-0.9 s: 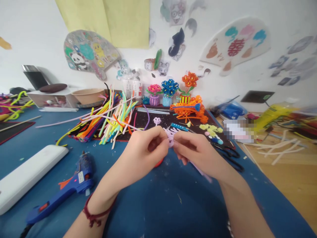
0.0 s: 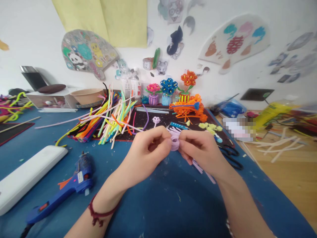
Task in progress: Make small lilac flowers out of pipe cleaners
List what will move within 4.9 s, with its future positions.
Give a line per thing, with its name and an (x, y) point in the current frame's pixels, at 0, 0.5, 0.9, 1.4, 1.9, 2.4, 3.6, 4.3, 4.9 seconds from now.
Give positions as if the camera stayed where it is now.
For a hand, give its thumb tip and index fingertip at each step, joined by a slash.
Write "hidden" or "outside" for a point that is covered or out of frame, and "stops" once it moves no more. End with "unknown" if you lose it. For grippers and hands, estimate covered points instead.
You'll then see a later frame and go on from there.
lilac pipe cleaner flower with stem: (174, 141) (175, 142) (174, 143) (173, 139) (173, 137) (174, 134) (167, 138) (169, 141) (172, 145)
left hand: (175, 141)/(169, 152) (174, 141)/(164, 156) (171, 144)/(162, 158) (162, 141)/(159, 156) (168, 140)/(162, 154) (166, 136)/(161, 148) (162, 135)/(159, 146) (163, 146)/(160, 154) (170, 144)/(165, 154)
right hand: (176, 142)/(185, 156) (175, 143)/(186, 157) (175, 145)/(184, 157) (178, 143)/(183, 153) (173, 144)/(186, 155) (178, 139)/(186, 151) (173, 143)/(175, 152) (177, 147)/(184, 156) (180, 148)/(187, 159)

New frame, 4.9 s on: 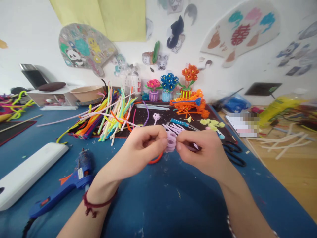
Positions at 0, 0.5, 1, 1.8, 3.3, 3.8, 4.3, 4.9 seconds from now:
lilac pipe cleaner flower with stem: (171, 141) (170, 137) (172, 139) (176, 134) (179, 144) (175, 138) (172, 137) (177, 124)
left hand: (168, 140)/(163, 151) (160, 142)/(158, 152) (163, 142)/(161, 153) (170, 141)/(170, 146) (173, 151)/(168, 166) (168, 147)/(164, 160) (163, 141)/(162, 157) (167, 134)/(167, 130)
right hand: (179, 144)/(187, 156) (178, 143)/(182, 153) (174, 146)/(181, 156) (179, 136)/(189, 149) (181, 145)/(189, 155) (180, 142)/(188, 153) (176, 146)/(185, 159) (179, 130)/(173, 142)

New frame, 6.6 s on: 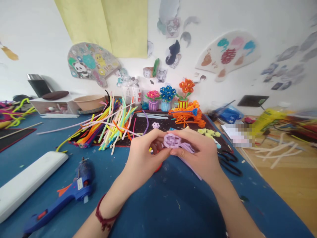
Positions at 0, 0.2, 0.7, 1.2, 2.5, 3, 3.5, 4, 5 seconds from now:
lilac pipe cleaner flower with stem: (172, 141) (174, 140) (175, 144) (176, 146) (169, 133) (168, 133) (170, 135) (168, 138) (176, 127)
left hand: (170, 149)/(171, 142) (172, 148)/(174, 139) (172, 151)/(178, 140) (172, 152)/(180, 142) (162, 139)/(160, 143) (163, 140)/(159, 145) (162, 139)/(159, 143) (161, 140)/(157, 153) (146, 139)/(147, 141)
right hand: (168, 151)/(167, 136) (174, 144)/(170, 132) (179, 139)/(178, 138) (180, 137)/(179, 144) (177, 138)/(171, 138) (176, 140)/(173, 139) (168, 141)/(167, 145) (167, 145)/(170, 157) (171, 130)/(170, 135)

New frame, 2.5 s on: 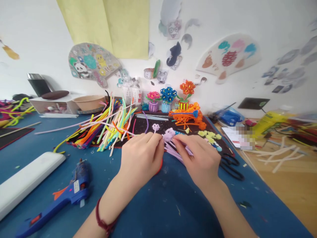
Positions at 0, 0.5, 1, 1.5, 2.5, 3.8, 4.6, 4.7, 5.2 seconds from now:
lilac pipe cleaner flower with stem: (169, 135) (169, 136) (170, 137) (168, 141) (177, 129) (163, 133) (211, 121) (214, 121) (186, 119)
blue lighter: (178, 133) (178, 133) (178, 133) (178, 133) (178, 133) (178, 133) (176, 123) (175, 122) (174, 116)
left hand: (162, 142)/(160, 146) (163, 142)/(159, 148) (162, 141)/(159, 145) (161, 143)/(157, 156) (145, 141)/(147, 142) (151, 133)/(156, 133) (179, 136)/(179, 132) (178, 135)/(179, 131) (170, 121)/(168, 124)
right hand: (178, 141)/(172, 141) (177, 142)/(173, 141) (168, 144)/(167, 148) (167, 148)/(170, 160) (171, 132)/(170, 137) (161, 135)/(167, 146) (202, 121)/(206, 124) (201, 122)/(208, 126) (193, 123)/(189, 124)

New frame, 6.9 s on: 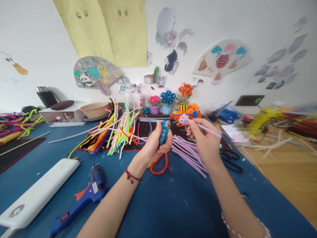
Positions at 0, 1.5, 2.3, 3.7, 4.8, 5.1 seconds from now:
lilac pipe cleaner flower with stem: (184, 120) (183, 122) (181, 122) (183, 124) (183, 121) (174, 138)
blue lighter: (164, 132) (172, 128) (173, 129) (172, 130) (167, 131) (164, 131)
left hand: (161, 120)/(170, 143) (168, 124)/(166, 142) (168, 123)/(171, 144) (169, 122)/(167, 143) (166, 120)/(170, 142) (160, 119)/(165, 143)
right hand: (190, 121)/(189, 124) (177, 131)/(176, 131) (179, 132)/(177, 133) (178, 132)/(176, 134) (186, 129)/(184, 130) (174, 135)/(177, 148)

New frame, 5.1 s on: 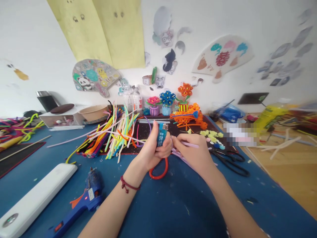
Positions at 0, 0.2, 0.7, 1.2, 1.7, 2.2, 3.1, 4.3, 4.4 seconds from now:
lilac pipe cleaner flower with stem: (173, 140) (172, 138) (170, 127) (173, 125) (169, 128) (172, 131) (162, 131) (155, 132) (156, 134)
blue lighter: (161, 134) (157, 135) (159, 138) (168, 139) (167, 138) (170, 140) (169, 140) (168, 161) (168, 160)
left hand: (158, 121)/(164, 146) (151, 119)/(156, 149) (159, 124)/(159, 154) (167, 126)/(169, 153) (165, 123)/(169, 151) (167, 123)/(172, 152) (166, 124)/(173, 156) (159, 133)/(156, 179) (159, 132)/(157, 179)
right hand: (174, 138)/(177, 151) (174, 135)/(172, 136) (175, 138)/(171, 138) (173, 138)/(173, 136) (171, 138)/(171, 138) (175, 136)/(175, 139) (176, 139)/(175, 135) (175, 152)/(174, 155) (175, 149)/(176, 154)

